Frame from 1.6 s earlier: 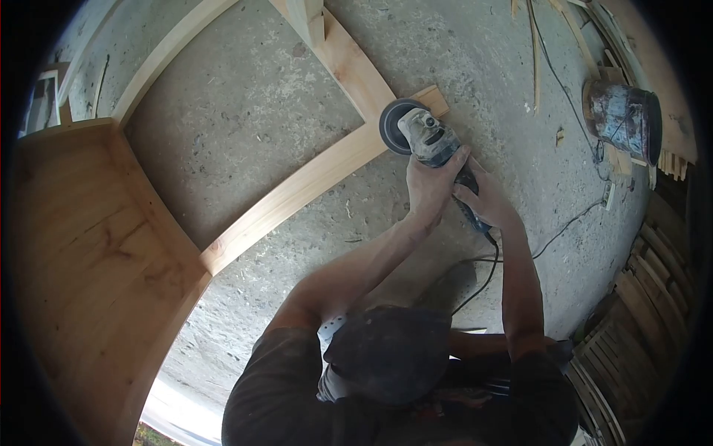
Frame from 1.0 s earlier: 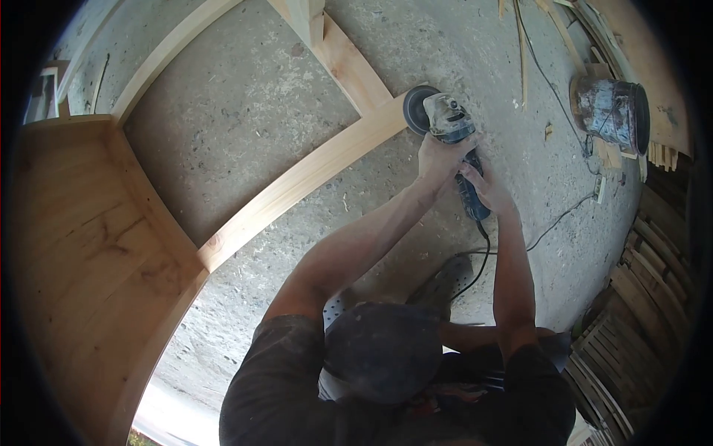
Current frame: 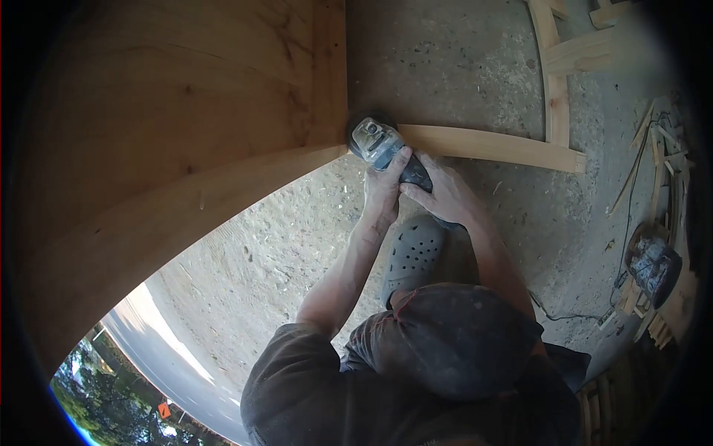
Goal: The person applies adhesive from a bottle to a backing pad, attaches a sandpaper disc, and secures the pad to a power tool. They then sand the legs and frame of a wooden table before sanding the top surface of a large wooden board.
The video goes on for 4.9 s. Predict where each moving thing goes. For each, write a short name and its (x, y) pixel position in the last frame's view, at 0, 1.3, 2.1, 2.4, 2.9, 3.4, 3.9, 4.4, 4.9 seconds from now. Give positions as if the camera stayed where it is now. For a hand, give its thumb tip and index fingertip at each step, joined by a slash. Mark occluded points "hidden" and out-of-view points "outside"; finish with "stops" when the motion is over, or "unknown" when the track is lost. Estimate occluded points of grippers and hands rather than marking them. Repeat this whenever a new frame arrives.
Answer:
corded angle grinder with sanding disc: (396, 159) (566, 185) (573, 124) (582, 133) (571, 182) (574, 156) (589, 198) (545, 188) (417, 150)
left hand: (406, 151)/(405, 150) (579, 193)/(567, 186) (590, 123)/(577, 125) (597, 134)/(586, 135) (589, 191)/(575, 184) (588, 164)/(575, 159) (603, 207)/(593, 200) (560, 193)/(545, 188) (400, 126)/(411, 126)
right hand: (407, 187)/(419, 151) (559, 205)/(564, 196) (576, 140)/(579, 137) (582, 149)/(583, 149) (567, 203)/(567, 200) (574, 176)/(575, 171) (584, 211)/(582, 209) (541, 216)/(549, 196) (419, 165)/(434, 133)

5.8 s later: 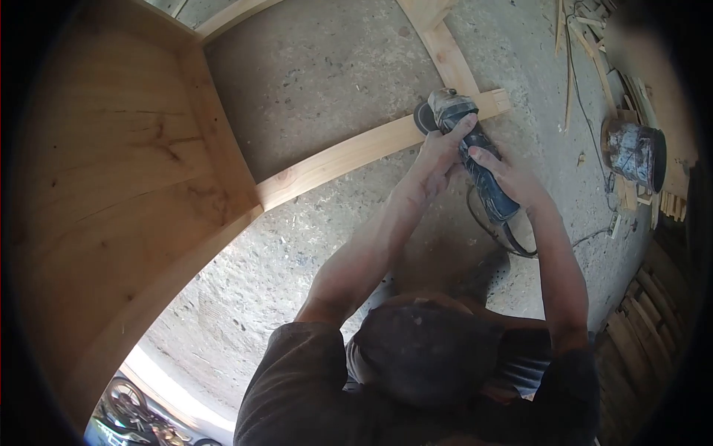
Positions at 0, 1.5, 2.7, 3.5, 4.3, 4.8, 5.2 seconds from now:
corded angle grinder with sanding disc: (469, 143) (511, 153) (540, 150) (586, 97) (536, 21) (478, 23) outside
left hand: (467, 120)/(467, 131) (522, 160)/(504, 150) (547, 140)/(525, 142) (584, 118)/(570, 119) unknown
right hand: (467, 156)/(471, 136) (497, 168)/(510, 162) (543, 146)/(538, 145) (593, 131)/(600, 104) (555, 45)/(547, 15) (505, 31)/(481, 8) (490, 2)/outside

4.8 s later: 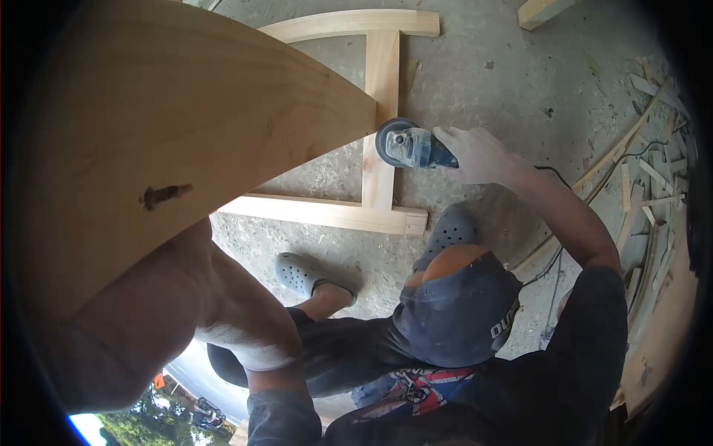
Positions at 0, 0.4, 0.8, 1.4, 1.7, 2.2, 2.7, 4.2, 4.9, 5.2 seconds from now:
corded angle grinder with sanding disc: (419, 148) (426, 105) (422, 50) (401, 64) (403, 39) (408, 52) (407, 37) (507, 55) (417, 257) (307, 204)
left hand: (109, 340)/(73, 133) (104, 322)/(72, 136) (93, 304)/(68, 131) (87, 297)/(65, 137) (84, 303)/(59, 146) (78, 316)/(47, 172) (79, 323)/(44, 185) unknown
right hand: (451, 168)/(441, 129) (455, 126)/(450, 92) (450, 67)/(447, 41) (430, 73)/(421, 49) (431, 54)/(419, 29) (435, 60)/(427, 35) (432, 47)/(422, 17) (501, 70)/(504, 56) (408, 284)/(433, 264) (301, 233)/(331, 203)

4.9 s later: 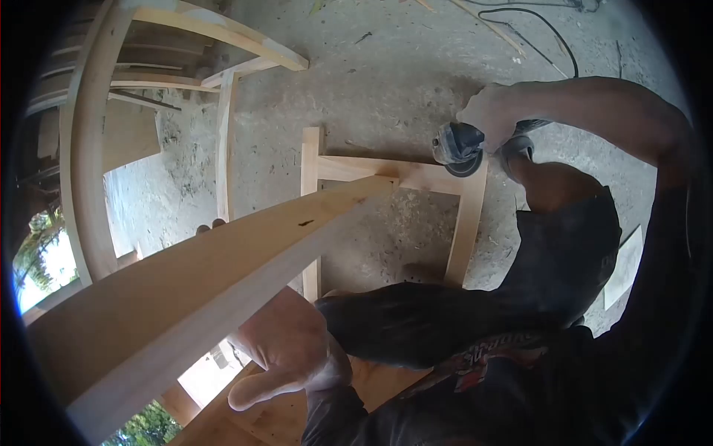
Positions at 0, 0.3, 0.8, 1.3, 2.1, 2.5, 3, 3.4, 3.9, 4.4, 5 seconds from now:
corded angle grinder with sanding disc: (470, 140) (428, 230) (312, 200) (312, 245) (313, 208) (317, 184) (310, 259) (310, 296) (309, 279) (313, 207) (312, 153)
left hand: (225, 405)/(176, 267) (185, 390)/(174, 261) (315, 242)/(326, 236) (307, 243)/(317, 235) (307, 202)/(319, 200) (313, 177)/(322, 176) (303, 254)/(315, 249) (301, 292)/(310, 287) (299, 273)/(309, 268) (308, 200)/(322, 199) (311, 143)/(324, 149)
right hand: (492, 148)/(479, 127) (448, 239)/(431, 211) (323, 215)/(319, 188) (330, 249)/(314, 226) (330, 221)/(323, 194) (325, 200)/(331, 175) (323, 269)/(313, 245) (321, 302)/(307, 284) (322, 285)/(310, 265) (326, 224)/(323, 196) (311, 172)/(329, 150)

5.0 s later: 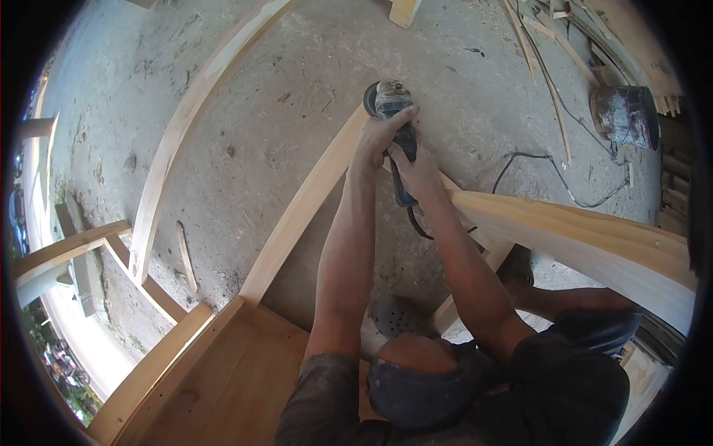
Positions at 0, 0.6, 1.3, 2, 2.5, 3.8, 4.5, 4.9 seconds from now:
corded angle grinder with sanding disc: (397, 120) (404, 121) (373, 139) (377, 155) (306, 249) (364, 216) (253, 289) (270, 259)
left hand: (414, 110)/(405, 125) (418, 114)/(406, 129) (387, 126)/(383, 136) (387, 147)/(385, 158) (308, 240)/(317, 239) (376, 225)/(366, 216) (243, 292)/(259, 280) (258, 283)/(275, 270)
right hand: (390, 143)/(412, 130) (391, 146)/(415, 132) (374, 164)/(395, 146) (380, 191)/(394, 162) (327, 272)/(327, 234) (365, 248)/(376, 219) (264, 304)/(257, 273) (278, 276)/(279, 246)

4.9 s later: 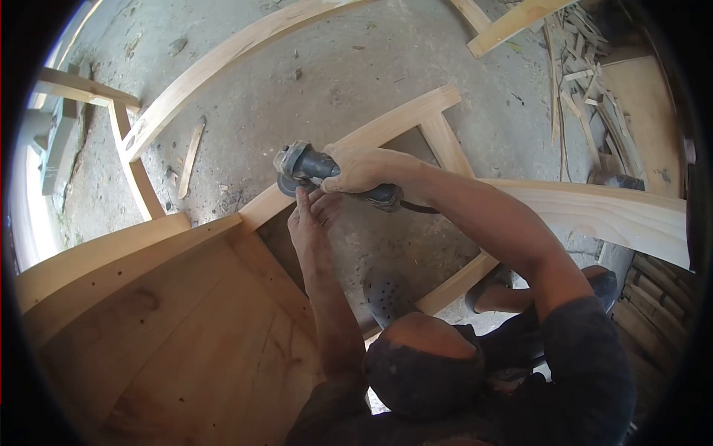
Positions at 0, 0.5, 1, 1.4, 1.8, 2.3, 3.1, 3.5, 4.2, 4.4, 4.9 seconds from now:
corded angle grinder with sanding disc: (323, 169) (463, 100) (473, 99) (471, 113) (471, 119) (447, 236) (607, 370) (652, 337) hidden hidden hidden
left hand: (296, 189)/(314, 187) (331, 180)/(311, 157) (331, 180)/(310, 155) unknown
right hand: (328, 186)/(333, 163) (452, 104)/(460, 99) (465, 84)/(465, 94) (463, 96)/(462, 108) (468, 104)/(465, 111) (461, 232)/(439, 235) (601, 380)/(594, 372) (643, 355)/(652, 340) unknown

